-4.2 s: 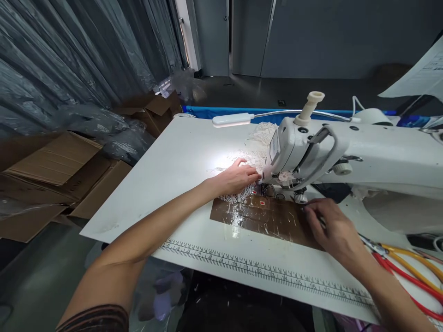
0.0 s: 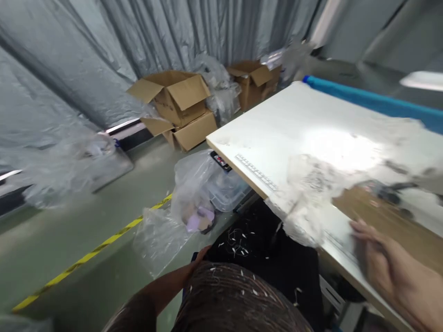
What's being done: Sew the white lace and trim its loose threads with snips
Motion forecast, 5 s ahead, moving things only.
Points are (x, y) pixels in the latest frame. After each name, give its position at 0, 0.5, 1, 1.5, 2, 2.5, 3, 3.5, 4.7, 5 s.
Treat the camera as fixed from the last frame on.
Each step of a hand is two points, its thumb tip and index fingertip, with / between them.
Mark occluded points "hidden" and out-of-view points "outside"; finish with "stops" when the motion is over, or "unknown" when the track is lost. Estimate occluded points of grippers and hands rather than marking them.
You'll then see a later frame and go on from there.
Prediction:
white lace fabric: (318, 180) (315, 181) (312, 219) (303, 232) (289, 247) (257, 278) (261, 269) (252, 251) (272, 263) (271, 267)
blue thread snips: (377, 247) (352, 323) (314, 279) (295, 322) (298, 275) (280, 265) (297, 263) (314, 262) (296, 257) (292, 261)
right hand: (367, 253)/(352, 232) (334, 304)/(320, 285) (295, 267)/(289, 268) (273, 310)/(272, 320) (295, 283)/(280, 269) (283, 268)/(279, 286) (283, 268)/(279, 282) (293, 248)/(304, 251) (297, 262)/(288, 273) (294, 267)/(287, 278)

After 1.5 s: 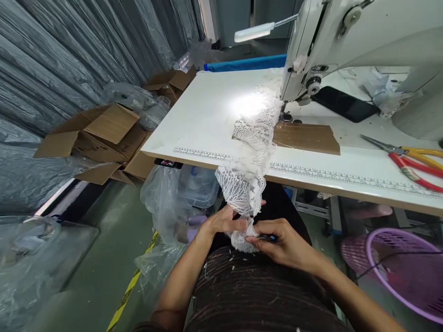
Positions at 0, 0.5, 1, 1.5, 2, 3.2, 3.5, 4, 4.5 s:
white lace fabric: (246, 175) (250, 194) (239, 233) (240, 225) (236, 219) (245, 214) (245, 217) (245, 224) (249, 207)
blue thread snips: (267, 237) (262, 207) (248, 210) (258, 200) (268, 191) (254, 196) (252, 201) (270, 219) (279, 196)
left hand: (250, 228)/(261, 214) (248, 219)/(245, 212) (245, 214)/(245, 217) (248, 213)/(248, 217) (244, 206)/(246, 204) (250, 204)/(252, 207) (250, 205)/(248, 212) (242, 204)/(245, 201) (245, 211)/(245, 211)
right hand: (249, 241)/(255, 250) (260, 213)/(251, 213) (249, 210)/(255, 225) (249, 210)/(255, 223) (251, 192)/(260, 189) (254, 198)/(256, 211) (253, 203)/(257, 215) (260, 225)/(263, 229) (267, 199)/(267, 199)

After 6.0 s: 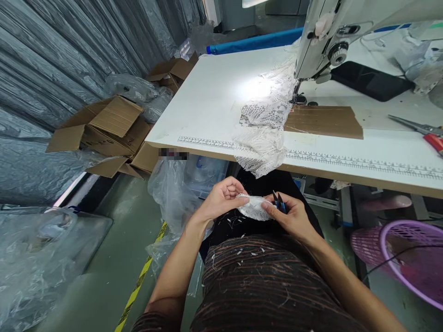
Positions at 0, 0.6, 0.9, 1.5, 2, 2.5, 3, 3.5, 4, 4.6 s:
white lace fabric: (254, 207) (249, 205) (242, 203) (261, 154) (249, 184) (253, 194) (251, 198) (245, 199) (249, 192) (254, 182)
blue thread snips: (279, 203) (277, 204) (273, 195) (293, 184) (274, 219) (273, 216) (257, 206) (267, 193) (277, 180) (275, 218)
left hand: (252, 202)/(244, 194) (251, 207)/(249, 192) (241, 196)/(240, 190) (265, 177)/(259, 181) (245, 206)/(246, 203) (259, 212)/(248, 208) (252, 209)/(252, 211) (254, 208)/(252, 213) (253, 200)/(253, 205) (261, 212)/(263, 209)
right hand: (261, 206)/(263, 208) (262, 207)/(261, 209) (261, 195)/(263, 199) (279, 177)/(275, 181) (255, 223)/(254, 227) (259, 220)/(259, 226) (257, 204)/(264, 221) (256, 207)/(260, 218) (260, 181)/(268, 180) (263, 220)/(259, 222)

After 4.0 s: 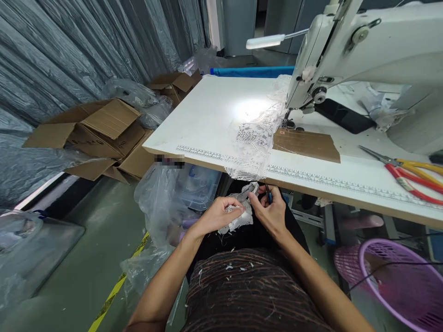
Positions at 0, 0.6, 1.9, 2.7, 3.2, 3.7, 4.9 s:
white lace fabric: (242, 205) (248, 195) (237, 221) (240, 221) (240, 228) (244, 199) (237, 214)
blue thread snips: (269, 195) (267, 230) (257, 210) (257, 207) (257, 221) (278, 204) (259, 232)
left hand: (246, 212)/(245, 217) (254, 225)/(255, 222) (251, 212)/(249, 216) (244, 225)/(245, 207) (238, 229)/(244, 210) (249, 195)/(244, 187) (244, 229)/(246, 221)
right hand: (253, 195)/(260, 194) (256, 233)/(251, 234) (248, 215)/(249, 221) (247, 207)/(247, 210) (243, 224)/(237, 226) (268, 199)/(262, 195) (248, 233)/(245, 240)

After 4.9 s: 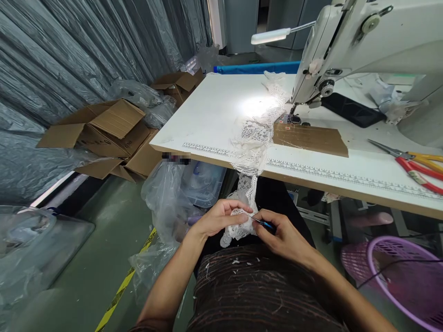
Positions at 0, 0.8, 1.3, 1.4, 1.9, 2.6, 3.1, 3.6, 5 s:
white lace fabric: (244, 207) (243, 205) (243, 203) (243, 200) (248, 192) (245, 206) (243, 213) (248, 216) (249, 220)
blue thread snips: (266, 225) (253, 212) (270, 192) (269, 191) (269, 221) (254, 205) (270, 206) (286, 207) (271, 220)
left hand: (251, 222)/(252, 215) (248, 213)/(248, 217) (245, 194)/(238, 185) (249, 192)/(245, 187) (253, 213)/(256, 202) (252, 208)/(249, 211) (255, 206)/(250, 211) (243, 223)/(242, 207) (253, 226)/(245, 223)
right hand: (254, 226)/(252, 233) (253, 211)/(256, 226) (264, 194)/(259, 195) (258, 191)/(257, 188) (256, 220)/(249, 220) (255, 202)/(253, 217) (256, 203)/(258, 215) (274, 210)/(273, 213) (262, 221)/(260, 220)

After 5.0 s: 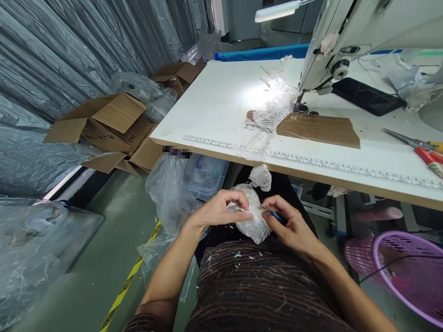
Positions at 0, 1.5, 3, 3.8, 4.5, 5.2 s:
white lace fabric: (251, 214) (246, 209) (251, 186) (245, 204) (244, 204) (245, 199)
blue thread snips: (273, 215) (278, 207) (274, 178) (265, 206) (251, 203) (270, 188)
left hand: (254, 221)/(246, 217) (250, 207)/(243, 195) (259, 197)/(262, 196) (245, 209)/(240, 199) (246, 206)/(244, 211) (255, 185)/(252, 185)
right hand: (264, 216)/(262, 214) (257, 208)/(263, 212) (258, 178)/(260, 185) (267, 198)/(256, 215) (251, 200)/(248, 213) (258, 186)/(260, 181)

